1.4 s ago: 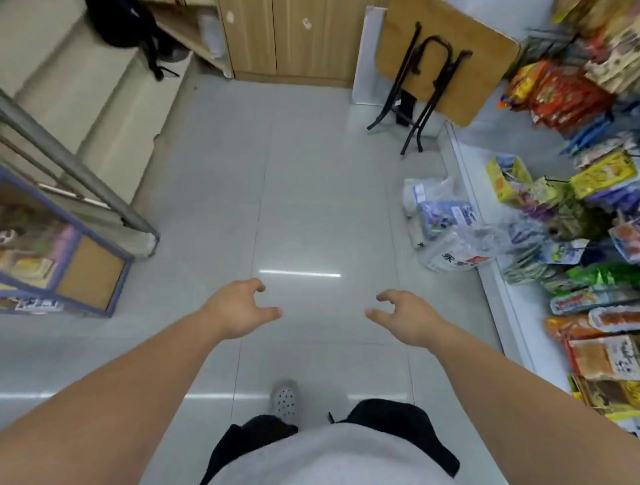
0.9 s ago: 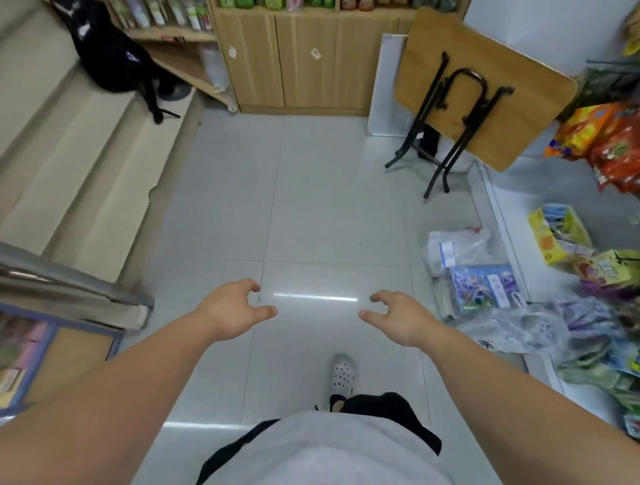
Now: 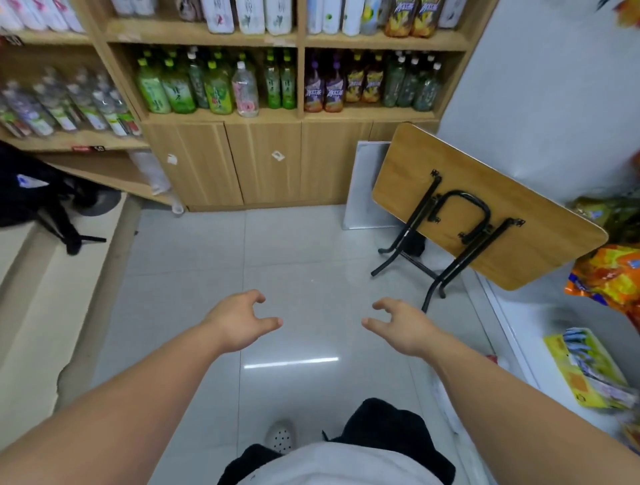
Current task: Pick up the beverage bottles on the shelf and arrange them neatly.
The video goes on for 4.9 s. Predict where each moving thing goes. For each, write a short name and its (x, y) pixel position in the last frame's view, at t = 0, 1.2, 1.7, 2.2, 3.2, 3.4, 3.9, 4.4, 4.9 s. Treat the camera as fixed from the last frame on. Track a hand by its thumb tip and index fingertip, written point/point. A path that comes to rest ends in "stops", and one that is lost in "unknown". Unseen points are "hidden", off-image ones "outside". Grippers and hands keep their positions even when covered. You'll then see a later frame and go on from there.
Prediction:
iced tea bottle with yellow cap: (400, 18) (400, 18) (400, 18) (401, 11) (404, 14) (399, 19) (369, 52) (368, 84) (361, 88)
left hand: (281, 319)/(262, 299) (335, 78)/(326, 78) (386, 27)/(380, 21) (409, 5)/outside (408, 10)/outside (401, 16)/outside (369, 53)/(368, 34) (369, 91)/(364, 77) (359, 95)/(353, 80)
right hand: (363, 318)/(373, 304) (375, 82)/(383, 87) (406, 27)/(412, 30) outside (412, 2)/outside (406, 8)/outside (373, 46)/(380, 28) (373, 85)/(377, 68) (363, 98)/(369, 80)

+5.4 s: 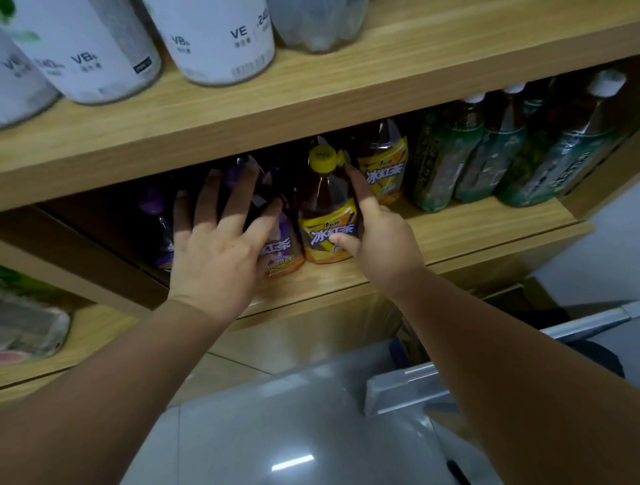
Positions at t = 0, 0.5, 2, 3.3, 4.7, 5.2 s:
iced tea bottle with yellow cap: outside outside outside (405, 216) (402, 186) (402, 186)
left hand: (261, 253)/(266, 208) (268, 273)/(271, 207) unknown
right hand: (333, 232)/(354, 164) (342, 238)/(363, 188) unknown

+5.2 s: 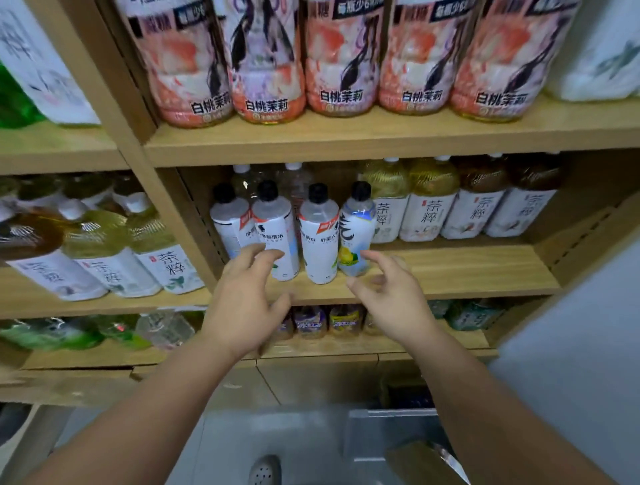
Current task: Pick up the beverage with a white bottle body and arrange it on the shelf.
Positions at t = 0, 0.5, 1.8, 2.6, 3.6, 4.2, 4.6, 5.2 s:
white bottle with black cap: (275, 230) (285, 228) (238, 278) (149, 328) outside outside outside outside
white bottle with black cap: (319, 236) (319, 236) (276, 232) (272, 256) outside outside outside outside
left hand: (288, 293)/(278, 255) (286, 231)/(284, 191) (219, 249)/(213, 227) (98, 300)/(89, 280) outside outside outside outside
right hand: (349, 276)/(361, 249) (352, 216)/(369, 190) (267, 215)/(265, 178) (259, 254)/(265, 198) outside outside outside outside

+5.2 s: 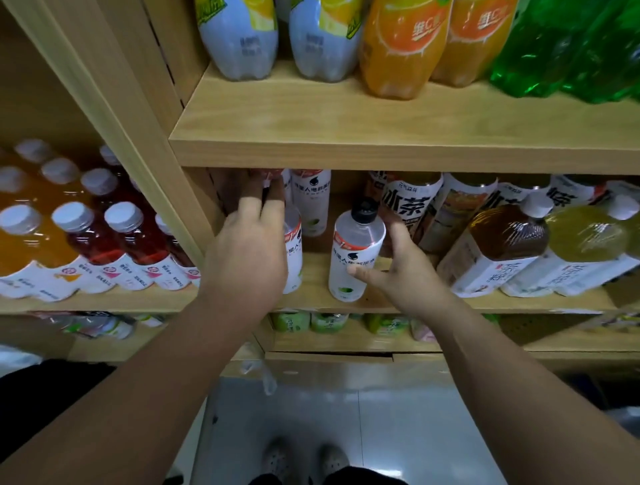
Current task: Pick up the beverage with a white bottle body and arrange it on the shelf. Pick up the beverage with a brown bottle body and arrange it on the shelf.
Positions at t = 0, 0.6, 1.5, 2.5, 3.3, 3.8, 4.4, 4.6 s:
white bottle with black cap: (290, 250) (278, 237) (276, 219) (269, 218) stops
white bottle with black cap: (355, 252) (344, 235) (321, 217) (310, 219) stops
brown tea bottle with white cap: (495, 248) (495, 248) (495, 248) (495, 248) (495, 248) (498, 250) (509, 263) (534, 278)
left hand: (267, 243)/(268, 201) (309, 258)/(260, 251) (294, 275)/(263, 245) (298, 281)/(282, 255) (479, 280)/(465, 219) (503, 271)/(477, 219) (504, 285)/(486, 233) (527, 300)/(511, 239)
right hand: (349, 268)/(367, 224) (338, 275)/(351, 244) (312, 253)/(333, 236) (328, 252)/(347, 231) (545, 254)/(567, 229) (529, 229)/(526, 208) (521, 264)/(522, 210) (542, 271)/(558, 211)

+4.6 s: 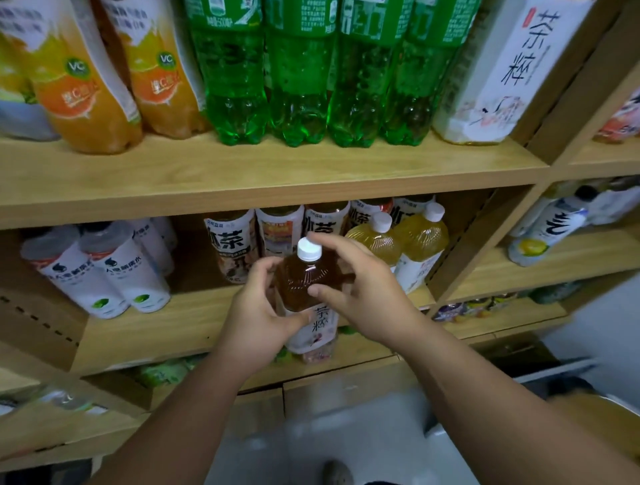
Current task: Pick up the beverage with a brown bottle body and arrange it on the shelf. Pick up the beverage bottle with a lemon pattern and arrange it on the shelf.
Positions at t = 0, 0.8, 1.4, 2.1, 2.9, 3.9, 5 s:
brown tea bottle with white cap: (308, 295) (511, 297) outside (638, 223) outside outside outside
lemon-pattern sparkling water bottle: (550, 227) (550, 227) (550, 227) (550, 227) (550, 227) (555, 230) (546, 271)
left hand: (315, 315)/(291, 262) (521, 322)/(514, 258) outside outside/(639, 206) outside (568, 231)/(569, 221) (578, 280)/(558, 235)
right hand: (312, 288)/(310, 234) (546, 298)/(543, 252) outside (628, 244)/outside (639, 228)/outside (596, 206)/(583, 184) (589, 255)/(579, 232)

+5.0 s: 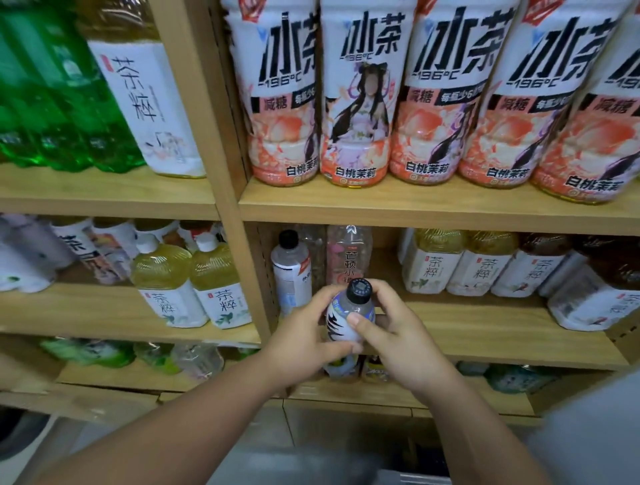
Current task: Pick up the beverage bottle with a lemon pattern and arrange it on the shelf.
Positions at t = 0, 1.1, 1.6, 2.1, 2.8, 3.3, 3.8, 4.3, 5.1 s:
lemon-pattern sparkling water bottle: (347, 330) outside outside outside outside outside outside outside outside
left hand: (359, 347)/(352, 288) outside outside outside outside outside outside outside outside
right hand: (349, 316)/(348, 286) outside outside outside outside outside outside outside outside

